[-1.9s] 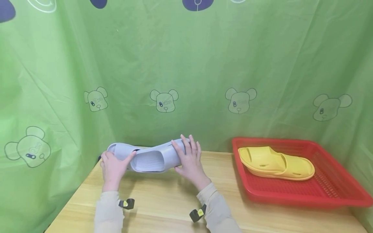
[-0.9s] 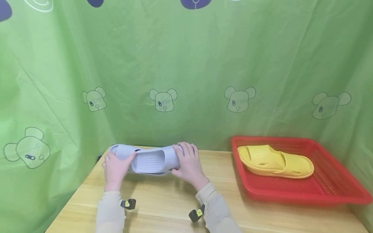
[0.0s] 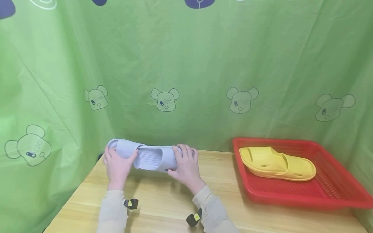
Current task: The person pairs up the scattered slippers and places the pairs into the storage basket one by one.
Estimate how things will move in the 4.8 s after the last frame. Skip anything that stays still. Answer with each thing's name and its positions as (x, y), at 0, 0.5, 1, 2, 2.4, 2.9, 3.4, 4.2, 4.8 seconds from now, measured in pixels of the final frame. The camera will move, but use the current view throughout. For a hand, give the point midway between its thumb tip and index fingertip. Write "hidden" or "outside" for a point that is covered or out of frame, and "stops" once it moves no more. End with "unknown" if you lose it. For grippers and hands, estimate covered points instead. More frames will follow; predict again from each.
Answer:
lavender slide slipper: (162, 159) (160, 160) (159, 160) (156, 160) stops

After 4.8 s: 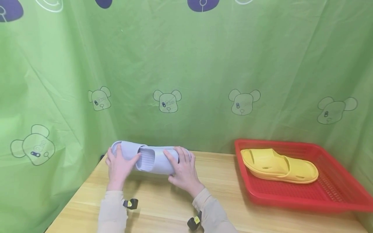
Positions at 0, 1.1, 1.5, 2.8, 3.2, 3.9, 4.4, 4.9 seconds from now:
lavender slide slipper: (132, 150) (134, 151) (136, 150) (142, 157) (141, 157) (142, 159) stops
lavender slide slipper: (157, 160) (156, 160) (157, 159) (164, 159) stops
left hand: (140, 147) (142, 148) (144, 148) (151, 157) (149, 157) (151, 160) (152, 161) (154, 160)
right hand: (177, 162) (176, 162) (177, 162) (184, 159) stops

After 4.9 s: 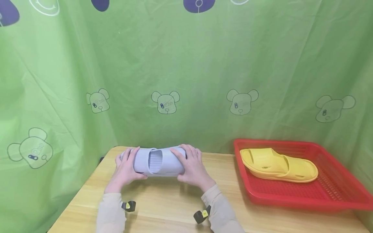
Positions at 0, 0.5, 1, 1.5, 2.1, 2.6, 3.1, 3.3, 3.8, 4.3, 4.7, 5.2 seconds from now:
lavender slide slipper: (164, 161) (166, 160) (166, 159) (166, 159) (162, 164) (164, 164) (168, 161) (168, 160) (170, 159) stops

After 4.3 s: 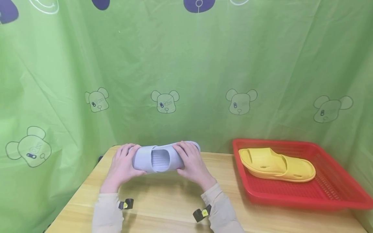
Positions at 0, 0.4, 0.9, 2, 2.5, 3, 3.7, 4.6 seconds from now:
lavender slide slipper: (146, 159) (147, 160) (147, 159) (153, 156) (158, 155) (165, 154) (176, 153) (191, 152)
lavender slide slipper: (171, 158) (172, 158) (171, 158) (176, 156) (181, 155) (191, 153) (202, 152) (220, 152)
left hand: (153, 159) (155, 160) (154, 159) (150, 151) (153, 150) (155, 150) (160, 151) (175, 154)
right hand: (185, 156) (185, 157) (185, 157) (190, 154) (195, 153) (203, 152) (216, 150) (233, 150)

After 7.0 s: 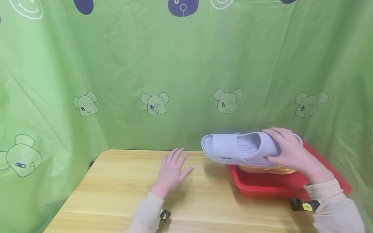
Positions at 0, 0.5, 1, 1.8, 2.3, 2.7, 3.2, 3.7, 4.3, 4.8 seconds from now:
lavender slide slipper: (228, 147) (238, 147) (246, 149) (258, 151) (262, 156) (263, 159) (262, 165) (262, 170) (263, 173) (264, 174)
lavender slide slipper: (261, 146) (271, 147) (280, 148) (293, 151) (298, 154) (298, 157) (296, 161) (296, 166) (297, 170) (297, 172)
left hand: (200, 158) (209, 157) (219, 161) (240, 167) unknown
right hand: (273, 144) (282, 145) (291, 146) (304, 149) (309, 152) (308, 154) (308, 158) (306, 160) (306, 166) (307, 169)

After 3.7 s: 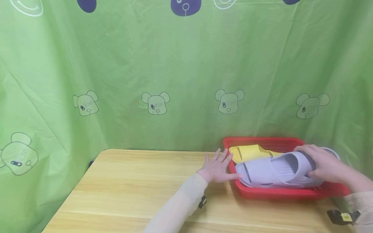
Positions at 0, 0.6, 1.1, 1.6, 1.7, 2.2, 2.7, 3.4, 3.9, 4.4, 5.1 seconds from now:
right hand: (308, 162) (308, 167) (309, 170) (304, 169) (303, 167) (301, 165) (299, 166) (299, 167) (299, 169) stops

